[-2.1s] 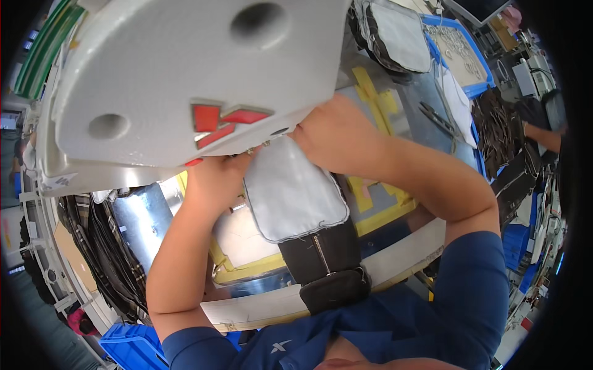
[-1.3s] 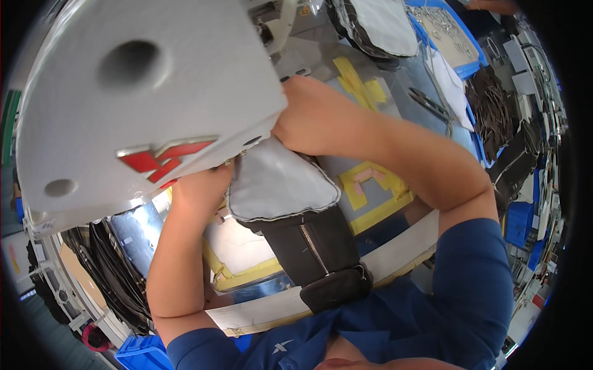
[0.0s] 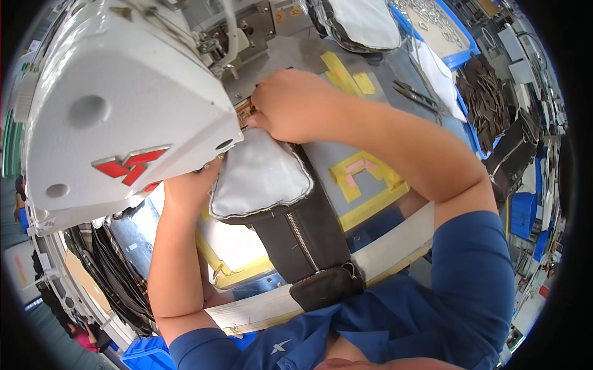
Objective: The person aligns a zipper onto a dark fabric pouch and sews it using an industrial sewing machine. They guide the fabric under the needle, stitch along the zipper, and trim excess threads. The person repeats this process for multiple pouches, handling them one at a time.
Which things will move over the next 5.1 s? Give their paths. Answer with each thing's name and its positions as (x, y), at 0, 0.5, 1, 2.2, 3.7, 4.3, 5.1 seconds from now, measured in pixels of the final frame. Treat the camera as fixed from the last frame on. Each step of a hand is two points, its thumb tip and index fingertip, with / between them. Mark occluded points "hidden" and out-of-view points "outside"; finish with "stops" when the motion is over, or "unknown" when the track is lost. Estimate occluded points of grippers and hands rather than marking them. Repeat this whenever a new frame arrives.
dark zippered panel with two end pockets: (291, 222) (299, 209) (294, 200) (299, 201) (283, 209) (284, 204) (274, 185)
left hand: (219, 151)/(212, 138) (225, 154)/(219, 139) (228, 155)/(223, 138) (270, 219)/(273, 166) (270, 229)/(258, 181) (280, 232)/(276, 176) (310, 310)/(322, 287)
right hand: (258, 124)/(268, 115) (258, 118)/(275, 113) (260, 124)/(278, 118) (267, 120)/(281, 114) (259, 126)/(268, 122) (271, 117)/(277, 114) (270, 151)/(269, 116)

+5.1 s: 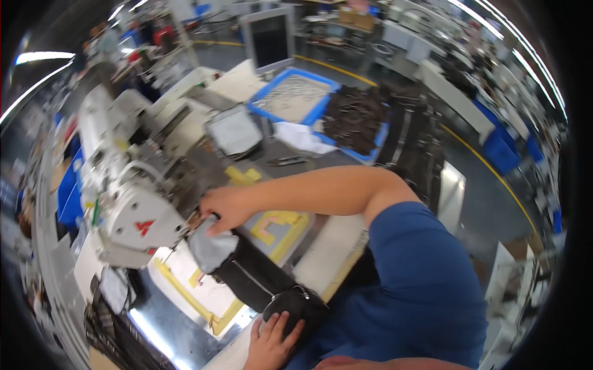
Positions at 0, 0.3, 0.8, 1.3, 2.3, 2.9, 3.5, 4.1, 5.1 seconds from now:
dark zippered panel with two end pockets: (243, 270) (239, 270) (373, 191) (441, 200) hidden hidden hidden hidden hidden
dark zippered panel with two end pockets: (405, 129) (405, 129) (405, 129) (405, 129) hidden hidden hidden (405, 144) (413, 159)
dark zippered panel with plaid lining: hidden hidden hidden hidden (129, 363) (136, 367) (119, 357) (155, 350) (181, 341)
left hand: (302, 346)/(298, 322) (295, 344)/(293, 328) (324, 315)/(332, 304) (394, 285)/(406, 262) (144, 327)/(132, 328) (122, 365)/(126, 369) (97, 357)/(98, 357) (141, 346)/(143, 350) (176, 344)/(171, 346)
right hand: (214, 239)/(208, 220) (238, 240)/(232, 232) (446, 102)/(444, 91) (478, 166)/(480, 168) (306, 151)/(303, 146) (235, 250)/(238, 245) (244, 251)/(245, 240) (386, 199)/(402, 170) (411, 121)/(411, 109)

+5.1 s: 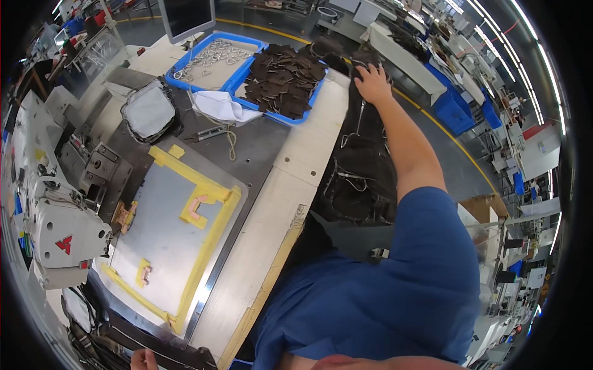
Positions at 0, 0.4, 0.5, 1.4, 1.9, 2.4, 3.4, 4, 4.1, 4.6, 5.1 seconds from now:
dark zippered panel with plaid lining: (148, 344) (154, 353) (154, 344) (138, 300) (143, 293) (160, 290) (168, 291) (156, 296) (156, 296) (159, 300) (156, 304)
left hand: (145, 348)/(142, 351) (127, 336)/(114, 337) (130, 338)/(119, 340) (125, 285)/(108, 262) (155, 272)/(145, 258) (177, 289)/(151, 274) (167, 304)/(175, 298) (156, 300)/(157, 306) (159, 303)/(161, 308) (161, 302)/(162, 306) (161, 306)/(152, 308)
right hand: (358, 79)/(358, 66) (358, 93)/(356, 73) (362, 79)/(365, 62) (179, 303)/(166, 292) (132, 265)/(121, 253) (152, 283)/(136, 269) (156, 283)/(142, 267) (166, 263)/(138, 262) (162, 262)/(142, 263) (158, 279)/(145, 280) (161, 286)/(147, 281)

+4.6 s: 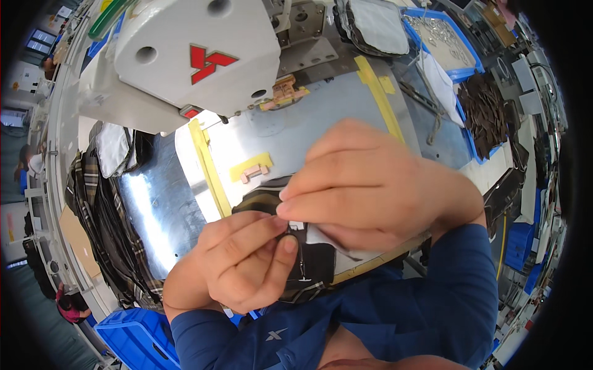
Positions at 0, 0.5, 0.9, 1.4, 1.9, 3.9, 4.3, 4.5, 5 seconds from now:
dark zippered panel with plaid lining: (304, 245) (297, 249) (289, 252) (285, 258) (288, 254) (316, 190) (319, 192) (318, 192) (313, 180)
left hand: (280, 235)/(285, 246) (279, 242)/(282, 248) (237, 258)/(222, 207) (239, 269)/(229, 235) (257, 256)/(267, 240) (305, 176)/(280, 133) (317, 180)/(293, 124) (316, 181)/(291, 123) (316, 186)/(292, 124)
right hand: (322, 218)/(308, 210) (319, 228)/(308, 212) (318, 235)/(311, 233) (326, 247)/(321, 238) (319, 249)/(314, 247) (302, 116)/(311, 109) (302, 111)/(318, 108) (301, 110)/(319, 110) (312, 108)/(316, 94)

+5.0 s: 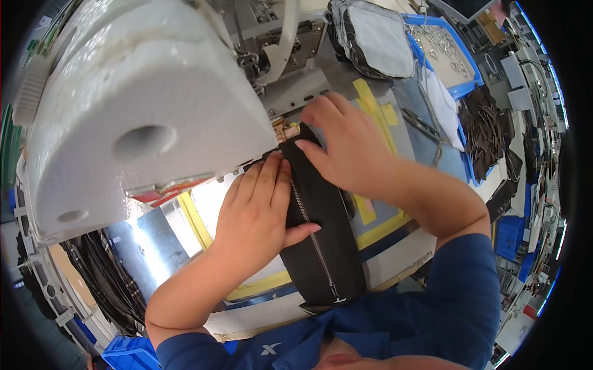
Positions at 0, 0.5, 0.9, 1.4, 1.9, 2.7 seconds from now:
dark zippered panel with plaid lining: (309, 228) (312, 231) (313, 228) (307, 227) (309, 229) (317, 237)
small dark brown tab: hidden hidden hidden (461, 114) (443, 90) hidden
left hand: (312, 229)/(284, 164) (310, 229)/(285, 164) (302, 227)/(283, 163) (300, 219)/(280, 161) (306, 219)/(284, 159) (315, 228)/(302, 190)
right hand: (308, 146)/(312, 128) (300, 206)/(295, 172) (306, 192)/(307, 159) (464, 122)/(464, 112) (445, 102)/(451, 98) (306, 172)/(296, 155)

